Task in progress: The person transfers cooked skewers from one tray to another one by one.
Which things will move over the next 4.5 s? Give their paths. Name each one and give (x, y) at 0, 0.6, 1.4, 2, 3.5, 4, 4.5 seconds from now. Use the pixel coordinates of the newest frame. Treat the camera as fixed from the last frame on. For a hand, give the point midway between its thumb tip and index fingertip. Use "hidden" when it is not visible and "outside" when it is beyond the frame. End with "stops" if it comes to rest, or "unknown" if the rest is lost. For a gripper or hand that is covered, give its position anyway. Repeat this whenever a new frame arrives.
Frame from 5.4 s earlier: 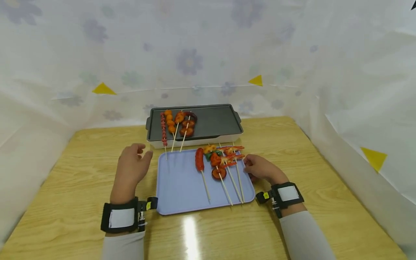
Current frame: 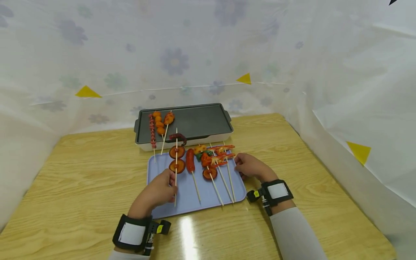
mushroom skewer: (177, 165) (178, 177) (181, 179) stops
left hand: (178, 184) (180, 196) (184, 197) (186, 193) (170, 142) (164, 137) (165, 139)

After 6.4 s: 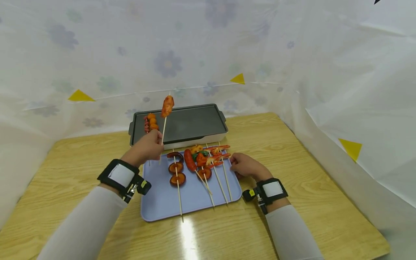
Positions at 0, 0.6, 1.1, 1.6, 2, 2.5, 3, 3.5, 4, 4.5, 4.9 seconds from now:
chicken wing skewer: (167, 108) (166, 113) (166, 128) (168, 150) (164, 163) (163, 170) (163, 170) (167, 169) stops
left hand: (164, 144) (164, 151) (166, 170) (168, 191) (164, 203) (163, 206) (167, 205) (171, 204) (171, 202) (166, 190) (167, 174)

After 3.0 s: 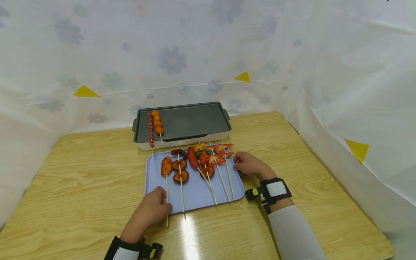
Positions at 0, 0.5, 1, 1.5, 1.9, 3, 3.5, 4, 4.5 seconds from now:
left hand: (170, 203) (174, 201) (174, 199) (169, 187) (170, 171) (169, 134) (164, 130) (160, 131) (159, 135)

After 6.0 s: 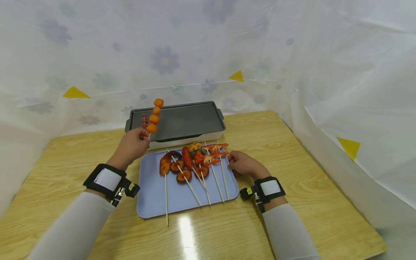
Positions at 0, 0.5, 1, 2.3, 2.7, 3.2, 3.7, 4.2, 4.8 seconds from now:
orange meatball skewer: (155, 117) (142, 125) (129, 144) (150, 172) (156, 175) stops
left hand: (150, 138) (142, 150) (132, 169) (150, 197) (156, 201) (157, 201) (152, 191) (157, 169) (155, 150)

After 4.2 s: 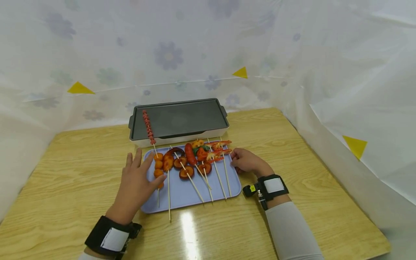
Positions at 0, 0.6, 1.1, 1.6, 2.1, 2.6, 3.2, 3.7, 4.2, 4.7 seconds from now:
thin red meat piece skewer: (149, 128) (149, 128) (149, 128) (153, 127) (153, 126) (153, 125) (145, 124) (141, 131) (141, 140) (143, 153)
left hand: (160, 165) (158, 146) (155, 146) (153, 152) (152, 153) (152, 152) (147, 154) (146, 164) (147, 173) (145, 188)

